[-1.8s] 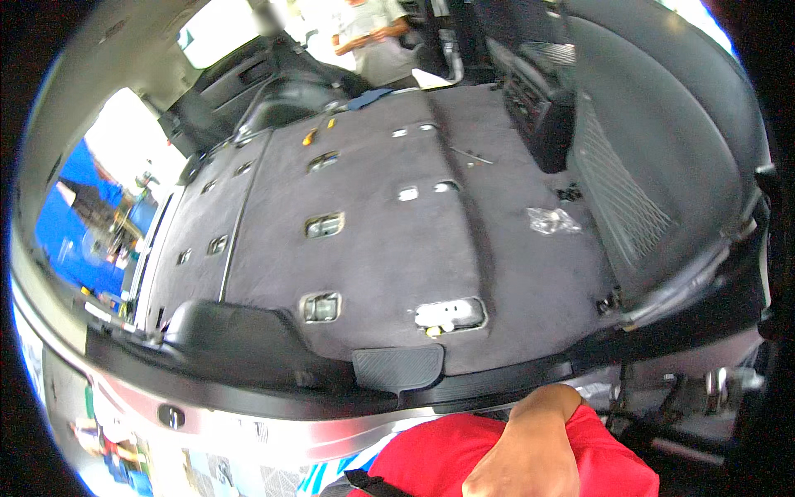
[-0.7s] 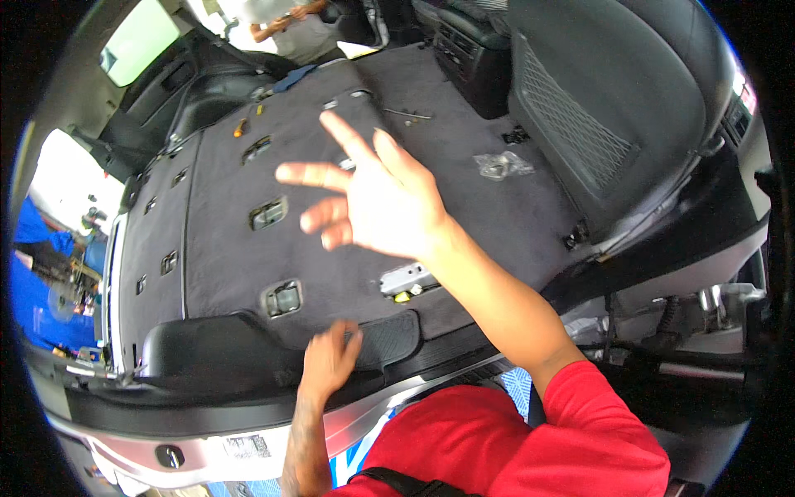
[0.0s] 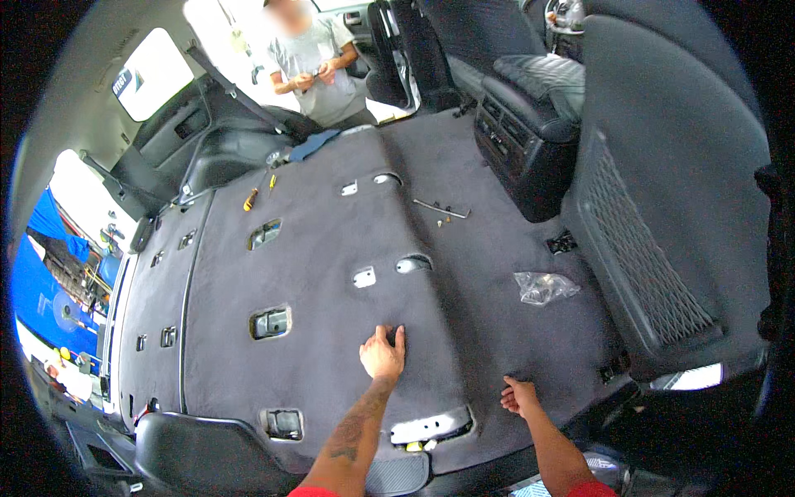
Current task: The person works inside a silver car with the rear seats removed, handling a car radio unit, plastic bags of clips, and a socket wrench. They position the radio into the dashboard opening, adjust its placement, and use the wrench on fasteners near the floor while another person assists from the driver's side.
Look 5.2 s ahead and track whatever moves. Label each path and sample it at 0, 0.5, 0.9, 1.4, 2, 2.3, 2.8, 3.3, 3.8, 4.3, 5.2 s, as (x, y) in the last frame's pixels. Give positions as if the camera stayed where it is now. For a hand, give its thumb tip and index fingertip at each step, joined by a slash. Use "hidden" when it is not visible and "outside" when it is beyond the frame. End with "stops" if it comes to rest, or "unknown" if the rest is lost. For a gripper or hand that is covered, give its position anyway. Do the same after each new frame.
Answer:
green-handled ratchet wrench: hidden hidden hidden hidden (351, 252) (357, 253) (417, 296) (481, 342) (505, 335) stops
clear plastic bag: (544, 288) (544, 288) (544, 288) (544, 288) (544, 288) (544, 288) (544, 288) (544, 288) (544, 288) (495, 282) (411, 301)
right hand: (506, 376)/(503, 391) (495, 383)/(499, 395) (397, 282)/(398, 269) (372, 248)/(385, 228) (338, 226)/(346, 209) (349, 254)/(353, 230) (428, 296)/(419, 287) (495, 359)/(492, 348) (533, 303)/(560, 280) (498, 285)/(501, 276) (428, 325)/(430, 307)

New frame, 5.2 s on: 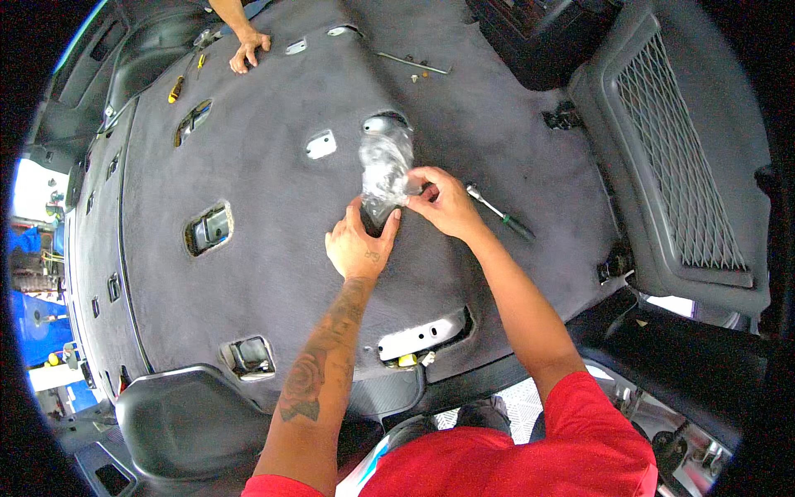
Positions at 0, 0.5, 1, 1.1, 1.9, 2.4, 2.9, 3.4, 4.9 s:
clear plastic bag: (385, 170) (396, 191) (399, 189) (399, 188) (402, 188) (395, 194) (409, 204) (424, 193) (424, 193)
handful of dark bolts: hidden hidden hidden hidden hidden hidden (413, 215) (332, 197) (325, 200)
left hand: (389, 214)/(359, 201) (372, 216)/(360, 204) (364, 217)/(356, 210) (364, 219)/(356, 211) (367, 222)/(362, 217) (371, 218)/(367, 214) (366, 218)/(366, 206) (371, 221)/(360, 222) (366, 218)/(363, 210)
right hand: (409, 200)/(410, 178) (437, 190)/(431, 179) (374, 214)/(378, 188) (372, 214)/(377, 191) (374, 215)/(379, 190) (382, 211)/(390, 196) (415, 218)/(406, 207) (338, 204)/(322, 196) outside/(580, 28)

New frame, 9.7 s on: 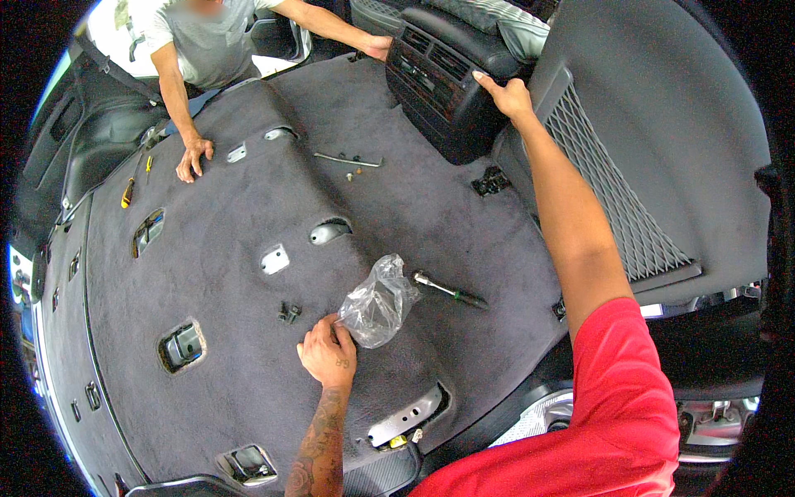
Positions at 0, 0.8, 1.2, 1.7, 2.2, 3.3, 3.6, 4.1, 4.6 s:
right hand: (473, 76)/(507, 93) (474, 76)/(506, 93) (474, 76)/(503, 95) (449, 91)/(494, 106) (456, 72)/(509, 98) (458, 74)/(495, 93) (453, 82)/(508, 94) (438, 152)/(465, 145) (477, 119)/(476, 72)

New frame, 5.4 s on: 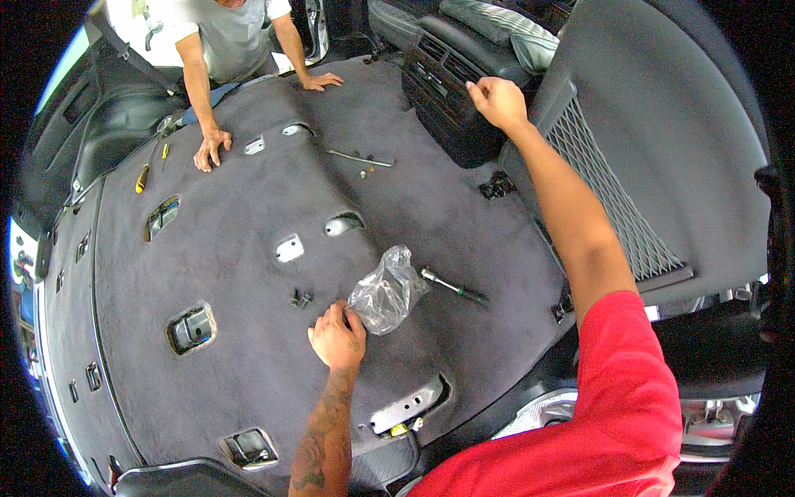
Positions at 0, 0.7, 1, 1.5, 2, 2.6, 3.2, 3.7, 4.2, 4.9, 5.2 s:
left hand: (347, 311)/(344, 307) (343, 316)/(340, 311) (346, 315)/(343, 311) (347, 314)/(343, 310) (346, 314)/(342, 310) (344, 316)/(340, 312) (338, 318)/(333, 313) (334, 319)/(327, 315) (330, 318)/(323, 314) (326, 319)/(314, 314) (326, 316)/(312, 314)
right hand: (467, 83)/(479, 92) (441, 88)/(461, 92) (439, 82)/(457, 84) (480, 65)/(485, 41) (474, 60)/(493, 42) (473, 60)/(490, 43) (473, 100)/(518, 110) (472, 79)/(525, 95) (448, 211)/(478, 194) (447, 238)/(464, 223) (446, 238)/(463, 222)

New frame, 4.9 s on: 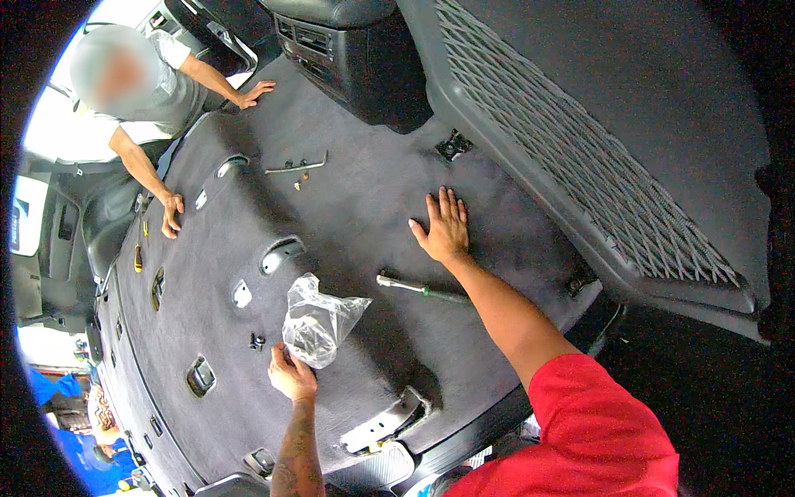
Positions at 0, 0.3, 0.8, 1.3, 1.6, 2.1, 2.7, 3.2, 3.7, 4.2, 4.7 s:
left hand: (292, 348)/(283, 344) (290, 347)/(282, 345) (296, 351)/(287, 345) (297, 348)/(291, 345) (299, 347)/(293, 344) (302, 344)/(298, 341) (307, 340)/(302, 336) (300, 345)/(295, 340) stops
right hand: (413, 221)/(431, 195) (412, 221)/(430, 195) (316, 138)/(352, 142) (285, 92)/(311, 82) (263, 96)/(293, 81) (337, 109)/(369, 114) (423, 195)/(439, 200) (414, 209)/(431, 216) (411, 210)/(425, 215) (411, 209)/(425, 215) (337, 118)/(348, 96)

